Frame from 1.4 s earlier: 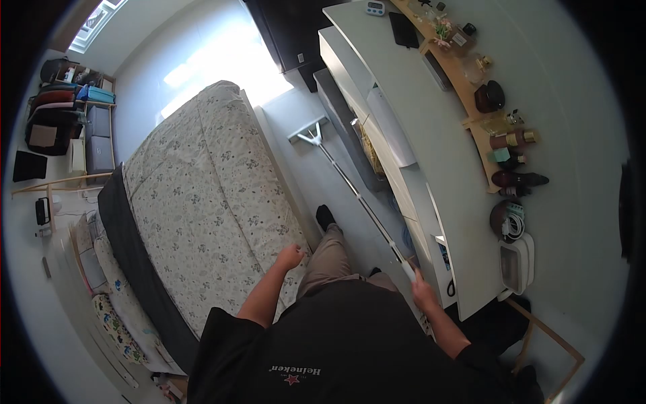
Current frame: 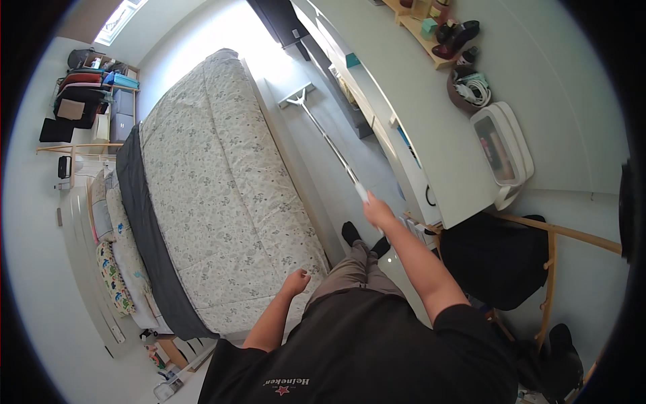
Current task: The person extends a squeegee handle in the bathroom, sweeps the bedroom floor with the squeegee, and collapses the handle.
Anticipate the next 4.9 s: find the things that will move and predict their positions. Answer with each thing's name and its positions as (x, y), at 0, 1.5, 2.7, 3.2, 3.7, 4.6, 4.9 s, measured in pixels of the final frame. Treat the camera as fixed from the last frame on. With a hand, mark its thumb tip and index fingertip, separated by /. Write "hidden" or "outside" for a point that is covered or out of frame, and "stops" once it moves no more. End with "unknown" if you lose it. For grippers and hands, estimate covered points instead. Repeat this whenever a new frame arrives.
long-handled white floor squeegee: (329, 142) (341, 152) (394, 248) (418, 311) (414, 265) (414, 309) (406, 299)
left hand: (310, 276)/(305, 272) (302, 269)/(300, 267) (360, 306)/(356, 302) (383, 341)/(377, 334) (365, 361)/(359, 355) (372, 358)/(367, 352) (372, 361)/(366, 354)
right hand: (365, 202)/(368, 196) (390, 230)/(394, 226) (432, 309)/(431, 295) (451, 394)/(454, 383) (437, 318)/(439, 305) (450, 362)/(452, 351) (440, 349)/(441, 335)

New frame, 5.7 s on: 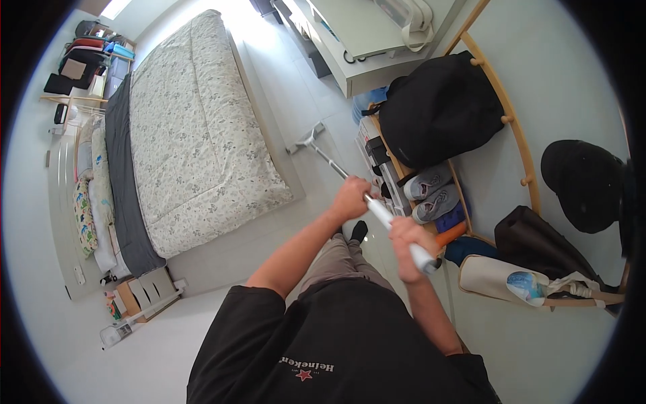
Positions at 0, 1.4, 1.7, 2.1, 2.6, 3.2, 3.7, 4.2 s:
long-handled white floor squeegee: (338, 169) (391, 267) (401, 280) (377, 326) (303, 331) (226, 312) (207, 275) (223, 267)
left hand: (377, 196)/(366, 196) (434, 242)/(430, 242) (451, 246)/(444, 246) (447, 295)/(440, 294) (379, 313)/(367, 311) (291, 282)/(286, 280) (258, 257)/(255, 257) outside
right hand: (396, 237)/(404, 243) (501, 280)/(507, 272) (498, 303)/(506, 294) (464, 403)/(478, 389) outside (226, 343)/(247, 332) (271, 271)/(265, 267) (290, 247)/(288, 241)

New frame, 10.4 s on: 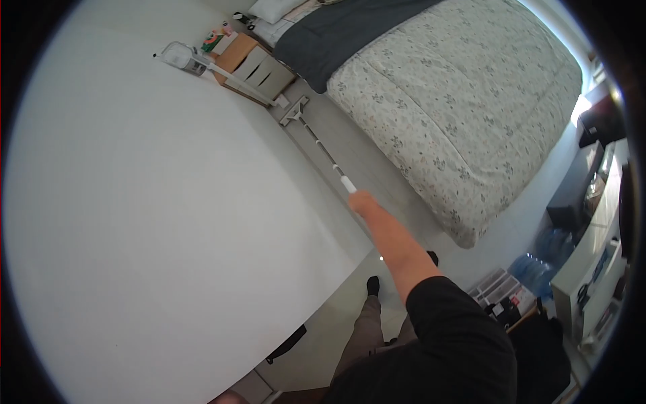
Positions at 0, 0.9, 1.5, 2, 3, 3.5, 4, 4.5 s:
long-handled white floor squeegee: (320, 144) (388, 238) (395, 336) (406, 322) (398, 367) (438, 334) (409, 345) (427, 340)
left hand: (194, 402)/outside (176, 382)/(146, 392) (199, 375)/(168, 388) outside (225, 399)/outside (226, 388)/(208, 403) stops
right hand: (352, 203)/(356, 206) (402, 321)/(407, 325) outside (381, 381)/(384, 383) (346, 395)/(347, 396) (376, 376)/(367, 376) (339, 392)/(333, 392) (358, 385)/(350, 386)

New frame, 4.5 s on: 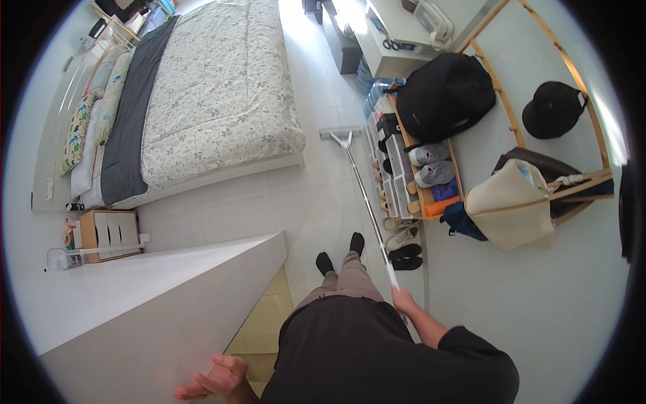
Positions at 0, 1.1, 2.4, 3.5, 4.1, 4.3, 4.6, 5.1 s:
long-handled white floor squeegee: (365, 200) (370, 248) (397, 294) (381, 283) (351, 260) (370, 271) (399, 318) (392, 251)
left hand: (209, 358)/(189, 372) (235, 356)/(214, 372) (211, 353)/(188, 362) (210, 351)/(189, 357) (209, 351)/(188, 358) (212, 352)/(191, 363) (271, 334)/(252, 353) (329, 321)/(322, 307)
right hand: (392, 286)/(395, 298) (414, 354)/(420, 361) (451, 358)/(456, 355) (436, 340)/(442, 339) (396, 301)/(400, 302) (419, 316)/(423, 318) (432, 387)/(435, 391) (421, 318)/(423, 325)

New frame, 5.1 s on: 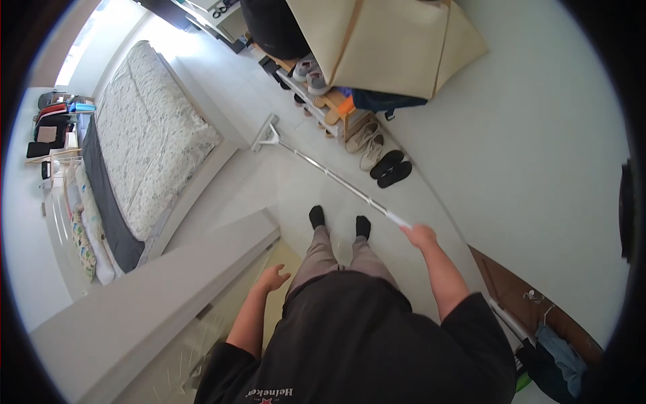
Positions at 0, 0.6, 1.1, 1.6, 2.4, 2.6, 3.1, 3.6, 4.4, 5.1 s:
long-handled white floor squeegee: (326, 172) (369, 237) (317, 181) (424, 309) (436, 336) (436, 325) (464, 344) (417, 313) (454, 335) (448, 338)
left hand: (291, 271)/(283, 261) (268, 224)/(267, 219) (275, 230)/(273, 222) (315, 257)/(311, 249) (407, 188)/(405, 181) (429, 184)/(430, 179) (521, 250)/(532, 252) (474, 210)/(475, 201) (491, 233)/(490, 226) (488, 249)/(486, 243)
right hand: (402, 227)/(415, 234) (426, 330)/(435, 335) (372, 256)/(368, 242) (458, 393)/(463, 387) (368, 369)/(371, 368) (371, 335)/(374, 336) (433, 335)/(431, 335) (363, 300)/(361, 306) (432, 308)/(429, 317) (425, 312)/(420, 319)

